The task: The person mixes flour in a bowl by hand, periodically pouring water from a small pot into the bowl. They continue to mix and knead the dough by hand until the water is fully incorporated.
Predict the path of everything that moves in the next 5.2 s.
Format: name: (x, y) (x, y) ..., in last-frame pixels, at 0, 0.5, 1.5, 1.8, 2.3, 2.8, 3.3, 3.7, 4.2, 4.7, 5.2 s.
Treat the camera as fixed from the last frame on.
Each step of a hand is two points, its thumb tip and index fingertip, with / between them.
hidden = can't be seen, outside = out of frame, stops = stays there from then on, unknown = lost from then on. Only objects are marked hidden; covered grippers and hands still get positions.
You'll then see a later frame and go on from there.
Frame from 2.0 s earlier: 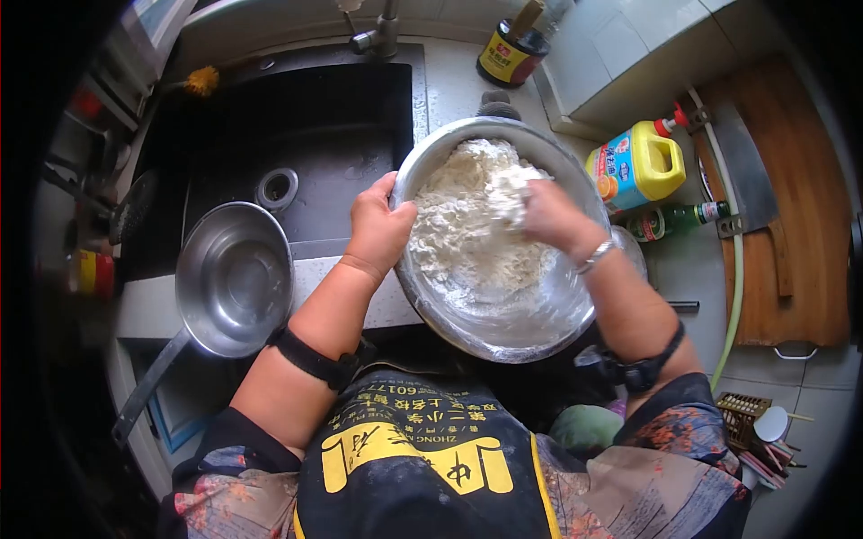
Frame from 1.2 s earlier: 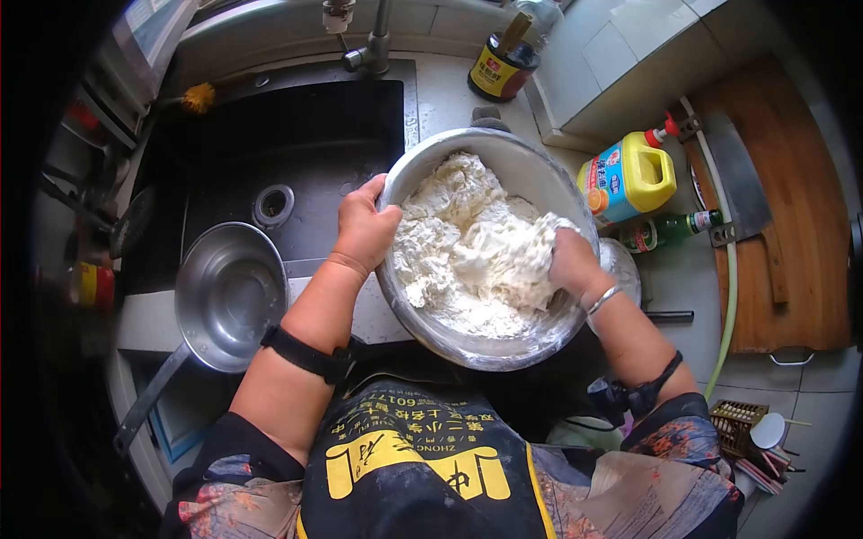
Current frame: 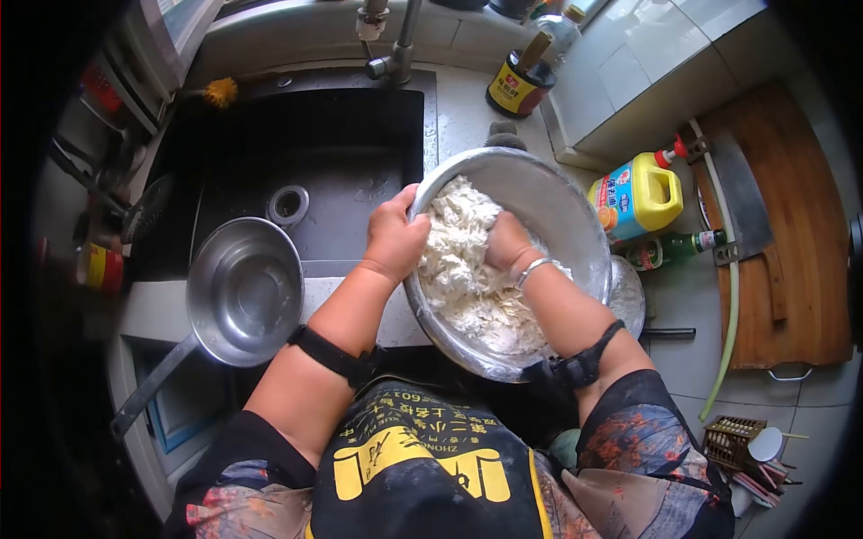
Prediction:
large steel mixing bowl: (506, 264) (507, 266) (502, 257) (500, 256) (502, 247) (499, 252) (500, 253) (491, 271) (482, 263) (486, 261) (495, 264)
white flour dough: (475, 269) (483, 271) (478, 276) (481, 270) (475, 251) (482, 258) (476, 255) (485, 263) (451, 284) (466, 276) (473, 256)
left hand: (421, 215)/(427, 189) (428, 207)/(433, 180) (425, 200)/(430, 189) (428, 191)/(430, 178) (421, 229)/(414, 202) (408, 225)/(399, 188) (407, 235)/(399, 190) (409, 224)/(387, 186) (392, 216)/(395, 188) (405, 203)/(407, 174) (409, 254)/(401, 226)
right hand: (481, 236)/(482, 226) (511, 299)/(506, 298) (443, 270)/(437, 259) (496, 319)/(488, 311) (456, 197)/(452, 193) (507, 316)/(498, 309) (449, 211)/(441, 203) (532, 236)/(523, 219) (420, 268)/(412, 253) (475, 301)/(471, 286) (493, 205)/(478, 199)

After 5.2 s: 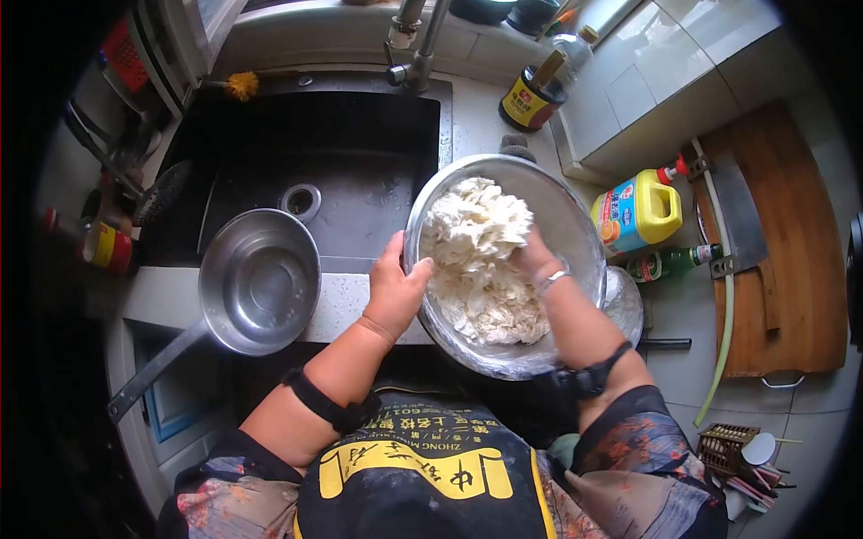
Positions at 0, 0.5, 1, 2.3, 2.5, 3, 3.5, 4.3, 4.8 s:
large steel mixing bowl: (506, 267) (508, 260) (499, 265) (495, 267) (495, 264) (489, 281) (484, 277) stops
white flour dough: (483, 260) (485, 262) (479, 281) (478, 265) (473, 265) (477, 273) (462, 282) (475, 277) (465, 269)
left hand: (425, 253)/(418, 227) (421, 235)/(412, 195) (426, 207)/(422, 180) (412, 218)/(414, 180) (410, 220)/(410, 180) (418, 216)/(418, 184) (420, 197)/(423, 171) (415, 201)/(415, 174) (415, 199)/(414, 170)
right hand: (504, 212)/(489, 207) (486, 195)/(482, 187) (508, 327)/(502, 326) (500, 272)/(495, 264) (480, 247)/(479, 236) (502, 241)/(494, 222) (472, 318)/(466, 310) (521, 255)/(504, 250) (482, 275)/(477, 256)

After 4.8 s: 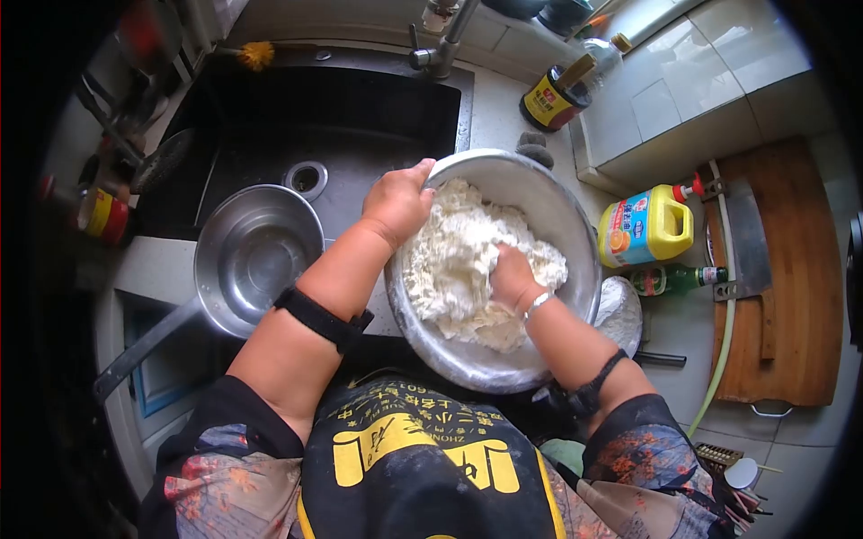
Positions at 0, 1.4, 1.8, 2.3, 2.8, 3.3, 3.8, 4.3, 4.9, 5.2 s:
large steel mixing bowl: (494, 271) (498, 258) (497, 254) (529, 256) stops
white flour dough: (472, 265) (476, 267) (489, 261) (521, 267) (520, 260) (528, 267) (537, 268) stops
small long-handled steel pot: (258, 260) (258, 260) (258, 260) (258, 260) (258, 261) (293, 177) (449, 112) (455, 105) (496, 105) (505, 90)
left hand: (431, 190)/(433, 159) (439, 176)/(435, 151) (432, 175)/(428, 152) (352, 172)/(339, 135) (209, 312)/(193, 313) (211, 246)/(182, 258) (365, 128)/(300, 113) (380, 115)/(314, 109) (429, 110)/(370, 116) (462, 105)/(412, 117)
right hand: (490, 273)/(486, 253) (449, 227)/(444, 213) (468, 295)/(457, 290) (528, 312)/(519, 305) (519, 298)/(507, 291) (515, 301)/(506, 295) stops

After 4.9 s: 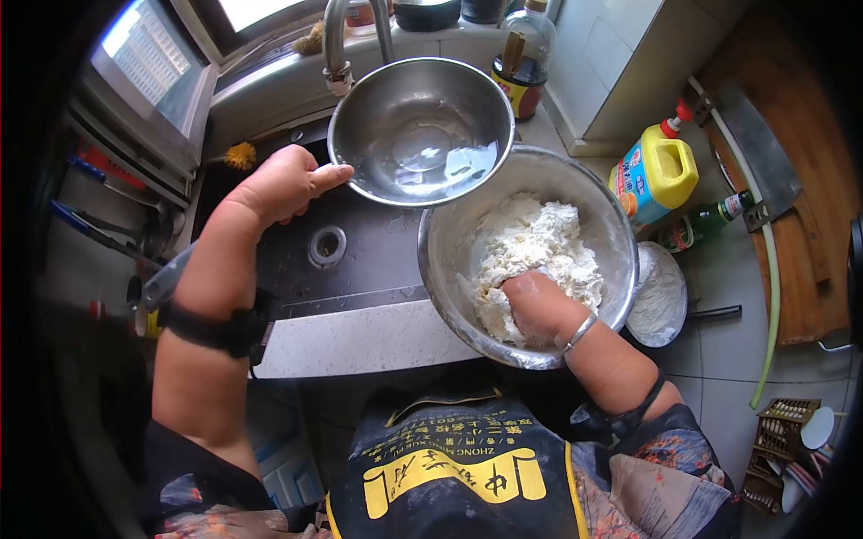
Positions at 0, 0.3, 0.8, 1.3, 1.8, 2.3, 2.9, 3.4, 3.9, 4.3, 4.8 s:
white flour dough: (537, 260) (537, 263) (540, 256) (536, 254) (528, 267) (513, 280) (507, 267) (532, 261) (516, 265) (522, 236) (513, 260)
small long-handled steel pot: (421, 132) (439, 108) (444, 125) (475, 129) (461, 123) stops
left hand: (352, 171)/(310, 196) (396, 145)/(359, 175) (410, 151)/(379, 170) (444, 145)/(419, 137) (440, 235)/(439, 201) (440, 214)/(443, 189) (442, 211)/(442, 179) (444, 206)/(444, 174) (443, 205)/(444, 172) (447, 202)/(435, 184) (434, 219)/(435, 193)
right hand: (518, 305)/(508, 300) (516, 304)/(507, 302) (515, 303)/(510, 305) (519, 308)/(513, 303) (523, 224)/(530, 211) (526, 291)/(517, 279) (495, 231)/(493, 226) (560, 258)/(550, 246) (518, 259)/(515, 238) (538, 191)/(530, 184) (550, 272)/(543, 271)

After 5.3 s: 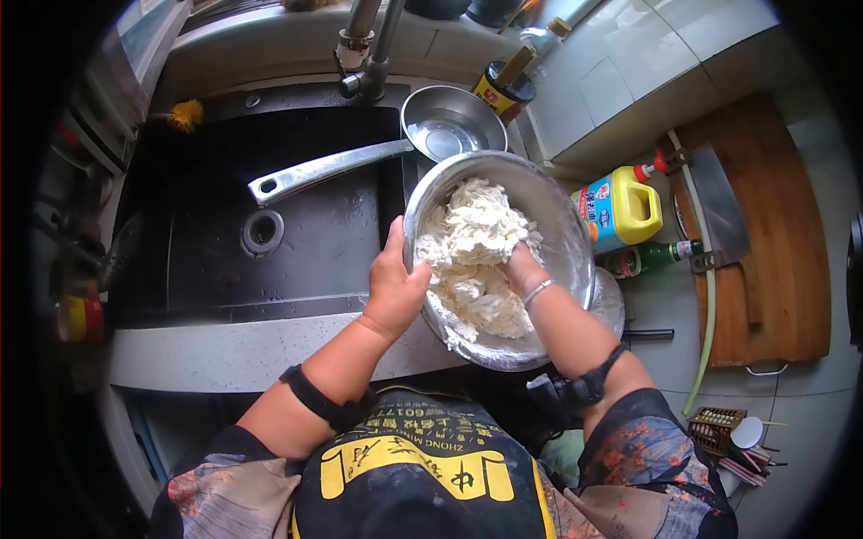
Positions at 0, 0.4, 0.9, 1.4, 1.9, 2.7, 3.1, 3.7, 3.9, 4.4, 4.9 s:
large steel mixing bowl: (499, 260) (500, 260) (497, 262) (495, 257) (493, 275) (491, 272) (490, 275) (491, 272) (492, 278) stops
white flour dough: (479, 260) (491, 267) (477, 266) (472, 260) (483, 285) (487, 268) (475, 266) (467, 260) (481, 270) (486, 270) (487, 267)
left hand: (423, 252)/(413, 211) (424, 236)/(409, 201) (423, 218)/(418, 189) (416, 214)/(413, 178) (436, 201)/(446, 173) (426, 202)/(438, 173) (430, 199)/(446, 172) (431, 200)/(442, 172) (439, 198)/(444, 174) (434, 121)/(428, 103) (472, 117)/(476, 132)
right hand: (488, 234)/(481, 227) (523, 258)/(516, 236) (477, 302)/(469, 298) (450, 226)/(446, 212) (520, 327)/(508, 319) (520, 260)/(519, 246) (475, 265)/(473, 260) (462, 239)/(460, 232) (501, 267)/(496, 260) (509, 281)/(505, 277) (507, 275)/(504, 274)

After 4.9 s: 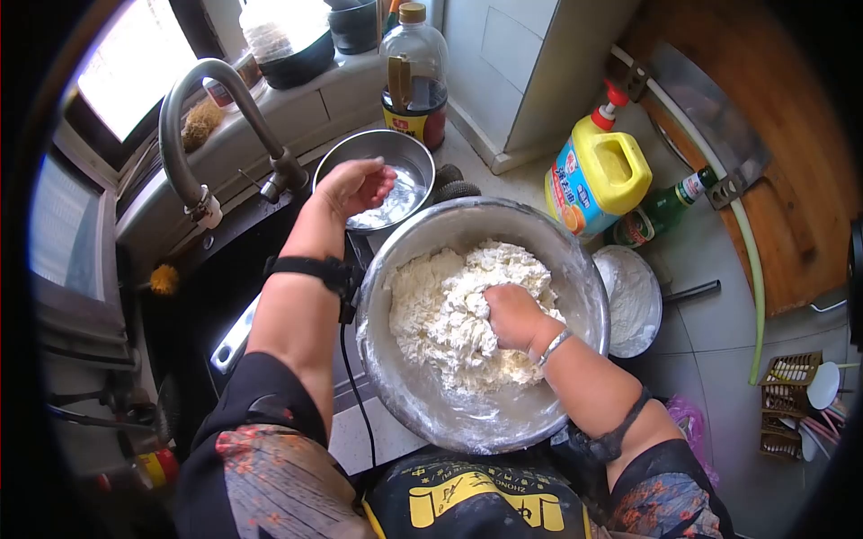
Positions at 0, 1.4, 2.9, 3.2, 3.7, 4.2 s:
small long-handled steel pot: (376, 181) (344, 163) (333, 175) (328, 189) (345, 170) (339, 173)
left hand: (383, 164)/(393, 178) (276, 272)/(268, 263) (269, 291)/(257, 280) (270, 294)/(259, 287) (258, 290)/(246, 276) (268, 288)/(255, 276)

